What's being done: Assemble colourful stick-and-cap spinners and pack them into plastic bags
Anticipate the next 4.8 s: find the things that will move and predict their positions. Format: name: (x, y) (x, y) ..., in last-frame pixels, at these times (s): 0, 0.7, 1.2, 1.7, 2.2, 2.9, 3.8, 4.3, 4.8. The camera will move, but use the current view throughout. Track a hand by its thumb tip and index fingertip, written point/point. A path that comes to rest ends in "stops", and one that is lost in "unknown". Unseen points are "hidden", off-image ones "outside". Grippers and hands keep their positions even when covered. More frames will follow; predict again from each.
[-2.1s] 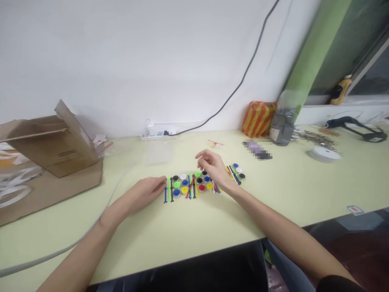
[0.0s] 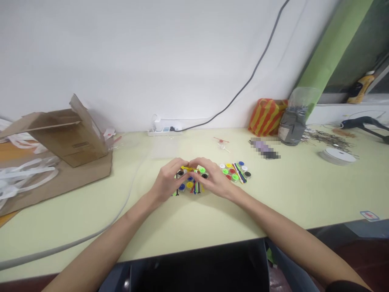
yellow spinner stick: (188, 169) (192, 165) (198, 157) (196, 159) (194, 162) (189, 185) (172, 182) (175, 189) (175, 190)
yellow round cap: (187, 170) (191, 173) (163, 170) (164, 173) (166, 174) hidden (166, 175) stops
left hand: (191, 172)/(190, 169) (196, 179)/(195, 177) (165, 172)/(166, 169) (166, 176)/(168, 173) (168, 176)/(170, 174) (182, 173)/(182, 177) (159, 157)/(165, 151) (160, 163)/(166, 154) (160, 165)/(168, 157)
right hand: (190, 173)/(187, 169) (194, 171)/(196, 173) (198, 163)/(202, 165) (197, 164)/(202, 166) (196, 166)/(200, 169) (186, 179)/(185, 182) (172, 175)/(172, 177) (176, 182)/(175, 183) (179, 180)/(176, 182)

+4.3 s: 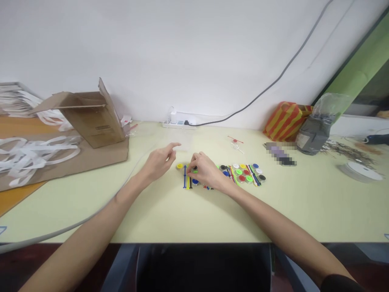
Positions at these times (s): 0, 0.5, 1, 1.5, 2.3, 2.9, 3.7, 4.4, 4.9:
red spinner stick: (235, 140) (235, 140) (235, 140) (235, 140) (217, 132) (199, 149) (197, 153) (200, 153) (183, 172)
red round cap: (235, 141) (235, 141) (235, 141) (235, 141) (217, 133) (185, 153) (178, 168) (177, 173) (175, 174)
left hand: (176, 153)/(181, 146) (175, 155)/(182, 149) (176, 156)/(183, 152) (176, 155)/(181, 152) (185, 155)/(186, 146) (188, 158)/(188, 157) (180, 172)/(180, 171) (180, 178)/(179, 175) (177, 178)/(174, 176)
right hand: (188, 174)/(187, 175) (191, 173)/(188, 175) (190, 172)/(188, 174) (238, 136)/(233, 133) (215, 133)/(215, 134) (192, 149)/(196, 151) (199, 154)/(198, 153) (201, 151)/(198, 152) (183, 169)/(183, 169)

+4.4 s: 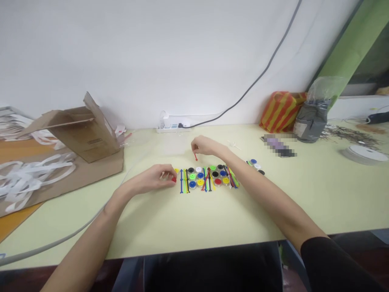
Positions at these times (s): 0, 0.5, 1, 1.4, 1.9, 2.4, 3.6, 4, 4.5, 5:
red spinner stick: (196, 155) (179, 177) (181, 183) stops
white spinner stick: (234, 145) (234, 145) (234, 145) (234, 145) (234, 144) (233, 143) (175, 155) (174, 154) (174, 154) (177, 151)
white round cap: (234, 146) (234, 146) (234, 146) (234, 146) (233, 145) (233, 144) (175, 156) (174, 156) (172, 158) (169, 162)
left hand: (176, 183)/(176, 181) (174, 183)/(171, 182) (175, 181)/(169, 180) (175, 181)/(165, 181) (175, 179)/(163, 182) (176, 176)/(164, 181) (180, 161)/(179, 167) (179, 163)/(179, 163) (178, 162)/(177, 165) (173, 162)/(174, 167)
right hand: (197, 152)/(195, 154) (180, 174)/(180, 174) (182, 179)/(181, 178) (183, 180)/(181, 180) (221, 139)/(217, 139) (230, 145)/(234, 143) (178, 164)/(172, 157) (176, 160)/(174, 156) (178, 160)/(176, 158) (182, 159)/(183, 157)

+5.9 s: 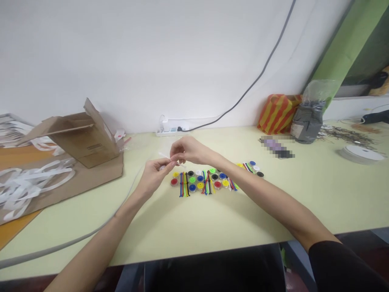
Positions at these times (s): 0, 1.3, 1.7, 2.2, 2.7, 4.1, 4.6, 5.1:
white spinner stick: (167, 157) (183, 187) stops
white round cap: (163, 167) (162, 166) (165, 161) (167, 157) (170, 159) (171, 189) stops
left hand: (177, 162)/(179, 166) (166, 164)/(171, 157) (169, 162)/(170, 151) (174, 165)/(168, 144) (176, 165)/(165, 142) (164, 157)/(161, 143) stops
right hand: (174, 160)/(175, 162) (186, 180)/(187, 181) (185, 181)/(185, 182) (171, 157)/(169, 160) (174, 159)/(171, 162) (175, 189)/(175, 192) (175, 187)/(176, 189) (198, 152)/(194, 154)

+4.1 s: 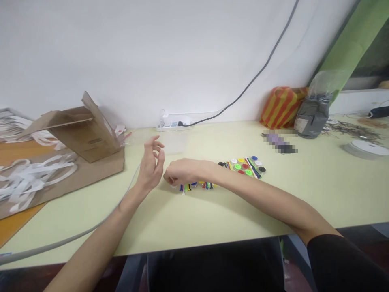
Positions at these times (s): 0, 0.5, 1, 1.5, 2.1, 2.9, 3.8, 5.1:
blue round cap: (255, 158) (255, 158) (255, 158) (255, 158) (226, 143) (209, 160) stops
left hand: (164, 151)/(161, 137) (164, 151)/(161, 137) (165, 152)/(162, 139) (170, 147)/(167, 136) (207, 151)/(206, 138) (210, 164)/(210, 162) stops
right hand: (176, 183)/(175, 186) (176, 181)/(177, 184) (199, 146)/(194, 149) (255, 153)/(252, 153) (224, 146)/(224, 144) (210, 160)/(208, 160) (255, 163)/(253, 163) (254, 166)/(251, 165)

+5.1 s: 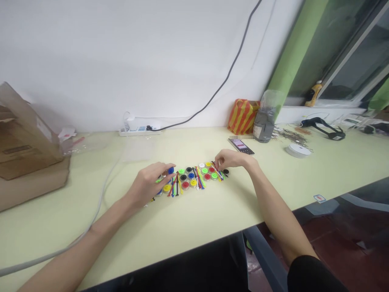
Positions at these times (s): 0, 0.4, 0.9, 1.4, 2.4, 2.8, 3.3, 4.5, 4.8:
blue round cap: (171, 170) (171, 171) (170, 170) (171, 170) (172, 170) (170, 169) (165, 167) (184, 147) (184, 147)
blue spinner stick: (219, 172) (218, 170) (219, 164) (183, 157) (170, 174) (166, 171) (167, 167) (185, 146) (185, 146)
left hand: (173, 174)/(176, 169) (174, 175)/(176, 169) (173, 174)/(173, 169) (174, 173)/(176, 168) (177, 176)/(178, 171) (173, 173)/(176, 170) (171, 173)/(168, 155) (165, 173)/(176, 174) (165, 175)/(176, 177)
right hand: (220, 171)/(218, 170) (221, 171)/(218, 171) (220, 159)/(219, 160) (185, 155)/(188, 156) (172, 169)/(180, 171) (177, 166)/(176, 172) (175, 169)/(167, 170) (222, 166)/(222, 168) (222, 160)/(224, 160)

